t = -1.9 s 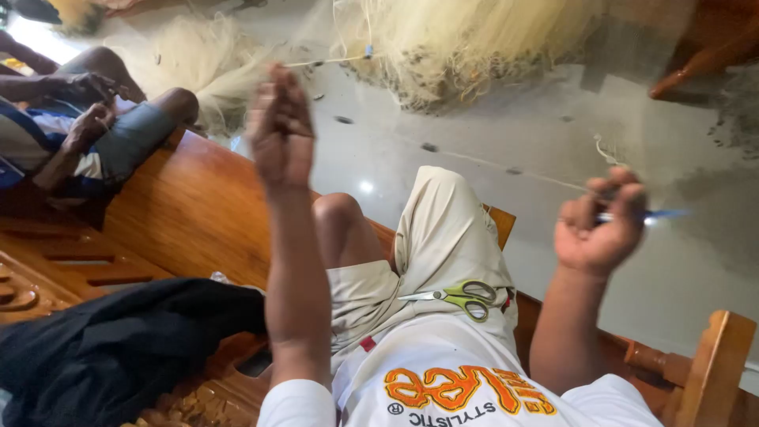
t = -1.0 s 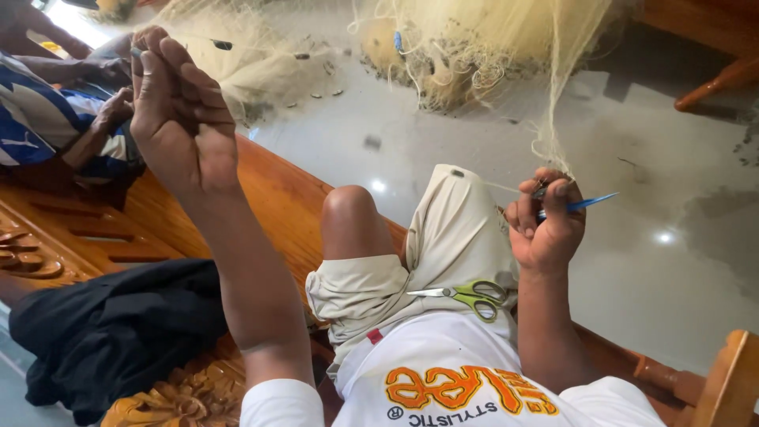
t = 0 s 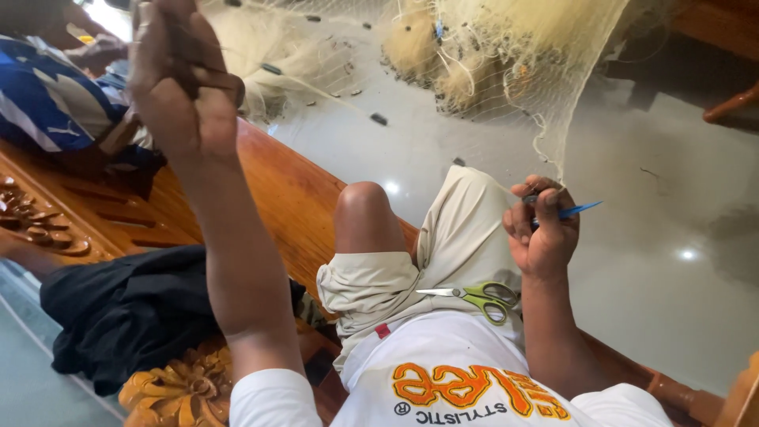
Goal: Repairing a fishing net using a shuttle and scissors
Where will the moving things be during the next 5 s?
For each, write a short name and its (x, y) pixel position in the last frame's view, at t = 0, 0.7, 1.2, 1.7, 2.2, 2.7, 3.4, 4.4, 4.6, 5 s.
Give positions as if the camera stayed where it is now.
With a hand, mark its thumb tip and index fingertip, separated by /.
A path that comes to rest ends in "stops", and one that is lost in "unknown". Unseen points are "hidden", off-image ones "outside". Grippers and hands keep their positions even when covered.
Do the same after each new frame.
blue netting shuttle: (567, 213) (573, 211) (564, 214) (565, 225) (568, 238) (572, 236) (595, 251) (501, 298) (499, 298) (526, 283)
green-handled scissors: (472, 295) (472, 295) (472, 295) (472, 295) (472, 295) (472, 295) (472, 295) (476, 300) (477, 300) (508, 279)
pale yellow fishing net with weights: (504, 65) (493, 74) (505, 81) (514, 83) (519, 86) (528, 95) (554, 88) (474, 81) (474, 81) (486, 89)
left hand: (150, 14)/outside (222, 49)/(217, 35) (232, 57)/(233, 40) (306, 61)/(311, 56) (369, 75)/(369, 68) (394, 93)/(386, 81) (513, 118)/(540, 135) (406, 129)/(420, 119) (411, 137)/(428, 130) (413, 155)/(430, 154)
right hand: (549, 192)/(531, 184) (557, 189)/(541, 184) (548, 194)/(531, 187) (542, 210)/(528, 204) (546, 221)/(527, 212) (551, 220)/(533, 209) (572, 233)/(550, 217) (502, 309)/(494, 285) (500, 317)/(489, 279) (528, 299)/(516, 260)

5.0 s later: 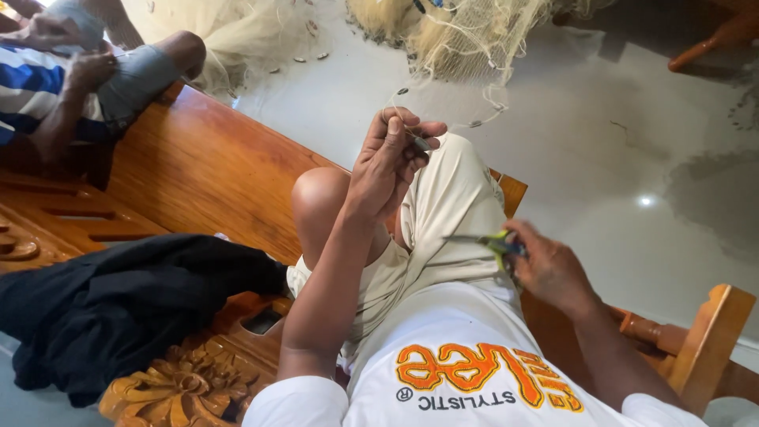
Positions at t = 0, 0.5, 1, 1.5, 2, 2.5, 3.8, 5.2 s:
blue netting shuttle: (512, 247) (523, 198) (522, 190) (528, 197) (511, 193) (511, 195) (475, 168) (590, 141)
green-handled scissors: (496, 244) (500, 167) (505, 155) (506, 165) (489, 165) (487, 168) (452, 246) (452, 246)
pale yellow fishing net with weights: (468, 42) (469, 43) (483, 44) (459, 54) (465, 66) (461, 67) (491, 68) (443, 71)
left hand: (392, 122)/(410, 119) (406, 132)/(422, 135) (420, 140)/(435, 143) (417, 145)/(423, 137) (434, 151)/(433, 138) (435, 149)/(434, 138) (474, 205)/(462, 158) (430, 154)/(414, 140)
right hand: (515, 262)/(502, 224) (499, 185)/(519, 151) (521, 178)/(522, 145) (505, 181)/(522, 151) (489, 182)/(503, 149) (488, 185)/(498, 154) (483, 167)/(477, 165) (603, 135)/(581, 138)

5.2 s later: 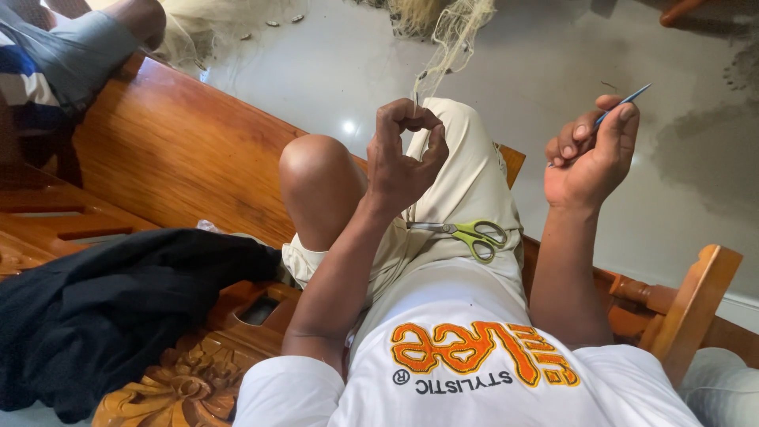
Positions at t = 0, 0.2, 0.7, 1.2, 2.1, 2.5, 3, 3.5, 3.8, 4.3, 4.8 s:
blue netting shuttle: (612, 111) (613, 112) (625, 114) (624, 114) (482, 124) (489, 109) (499, 115) (498, 131) (495, 135) (491, 138) (475, 124)
pale yellow fishing net with weights: (451, 36) (446, 36) (449, 35) (438, 36) (458, 33) (450, 25) (466, 40) (463, 48) (460, 52) (459, 52) (463, 44)
left hand: (436, 133)/(418, 118) (434, 132)/(416, 117) (431, 130)/(415, 116) (428, 129)/(412, 115) (432, 124)/(419, 107) (406, 101)/(405, 102) (442, 118)/(423, 109) (443, 132)/(427, 122) (440, 135)/(423, 125) (437, 135)/(418, 128) (438, 135)/(414, 127)
right hand: (627, 106)/(601, 109) (629, 106)/(605, 110) (640, 108)/(618, 111) (641, 107)/(618, 110) (447, 125)/(451, 125) (453, 111)/(455, 114) (465, 107)/(466, 109) (466, 124)/(466, 125) (461, 129)/(460, 131) (458, 134)/(459, 128) (470, 115)/(473, 115)

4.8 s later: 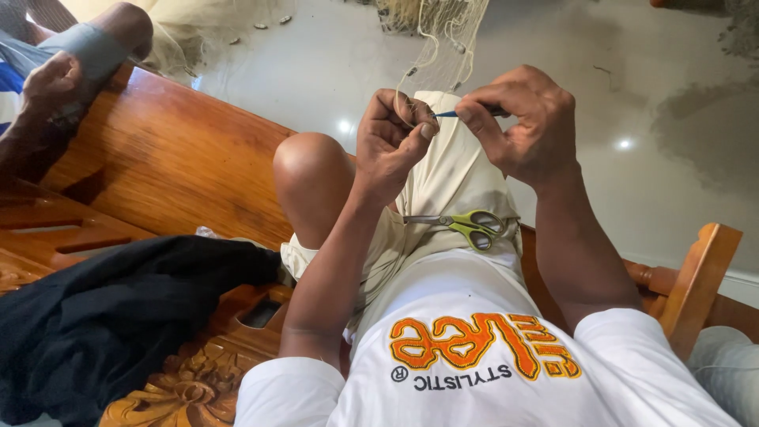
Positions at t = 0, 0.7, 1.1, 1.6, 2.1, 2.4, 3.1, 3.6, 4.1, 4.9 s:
blue netting shuttle: (465, 114) (422, 126) (402, 214) (447, 126) (481, 99) (519, 142) (539, 174) (522, 188) (472, 131) (479, 172)
pale yellow fishing net with weights: (448, 33) (457, 18) (443, 23) (438, 18) (450, 19) (449, 19) (440, 23) (430, 22) (452, 18) (441, 21)
left hand: (429, 127)/(404, 121) (447, 129)/(421, 109) (425, 106)/(400, 106) (413, 109)/(388, 103) (430, 117)/(410, 106) (430, 115)/(408, 105) (415, 110)/(394, 106) (413, 99)/(387, 98) (428, 108)/(406, 104) (419, 106)/(396, 103)
right hand: (459, 105)/(463, 105) (429, 146)/(416, 106) (380, 223)/(380, 226) (459, 125)/(463, 119) (489, 99)/(485, 89) (547, 153)/(541, 119) (550, 172)/(530, 168) (530, 186)/(509, 187) (429, 123)/(443, 93) (445, 148)/(445, 141)

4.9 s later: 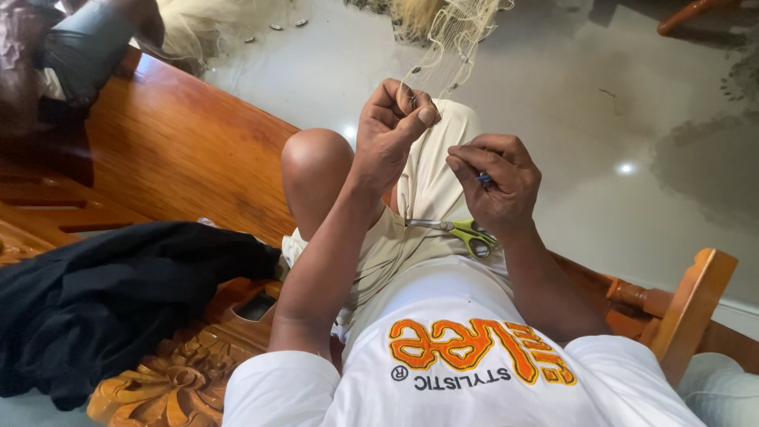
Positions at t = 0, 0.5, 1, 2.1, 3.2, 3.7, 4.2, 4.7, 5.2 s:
blue netting shuttle: (485, 179) (499, 148) (475, 126) (483, 128) (475, 124) (455, 126) (458, 123) (439, 194) (446, 201)
pale yellow fishing net with weights: (458, 33) (457, 34) (458, 37) (468, 45) (466, 32) (471, 29) (478, 30) (450, 30) (441, 25)
left hand: (431, 112)/(409, 108) (434, 109)/(407, 111) (433, 109)/(411, 112) (442, 136)/(423, 127) (438, 127)/(419, 115) (447, 134)/(425, 127) (445, 142)/(422, 131) (426, 114)/(402, 108) (412, 105)/(397, 100)
right hand: (454, 155)/(454, 148) (445, 156)/(475, 116) (449, 113)/(450, 108) (456, 129)/(454, 134) (462, 107)/(471, 121) (469, 113)/(478, 98) (434, 129)/(420, 138) (448, 184)/(437, 184) (424, 202)/(431, 183)

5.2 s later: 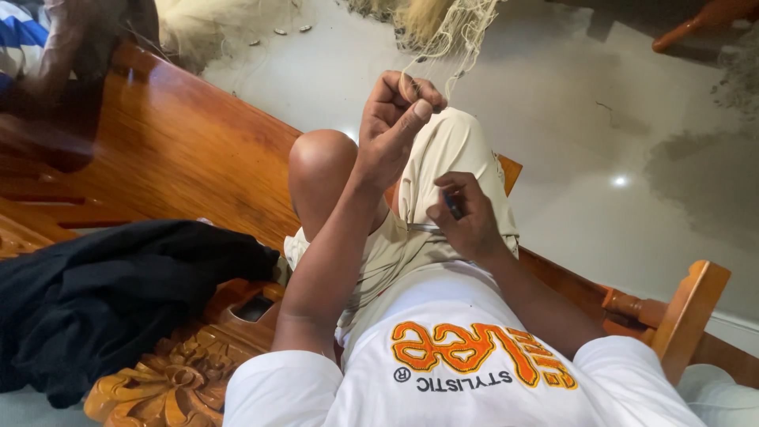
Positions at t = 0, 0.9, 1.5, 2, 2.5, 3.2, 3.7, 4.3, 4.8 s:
blue netting shuttle: (452, 204) (483, 235) (501, 219) (541, 152) (531, 142) (521, 157) (527, 162) (531, 156) (537, 152)
green-handled scissors: (432, 228) (460, 234) (482, 212) (519, 120) (499, 113) (481, 135) (486, 140) (491, 134) (493, 137)
pale yellow fishing net with weights: (457, 31) (451, 33) (455, 20) outside outside (450, 12) (451, 23) (444, 22) (442, 21)
left hand: (425, 108)/(410, 103) (405, 104)/(393, 100) (404, 63)/(402, 89) (406, 38)/(412, 49) (425, 57)/(397, 73) (422, 100)/(395, 98) (422, 112)/(395, 113) (428, 103)/(399, 103) (426, 89)/(402, 90)
right hand: (431, 205)/(437, 186) (477, 252)/(480, 235) (497, 232)/(488, 208) (505, 148)/(530, 103) (508, 154)/(509, 97) (509, 170)/(491, 126) (512, 172)/(495, 125) (521, 168)/(500, 121) (494, 175)/(491, 130)

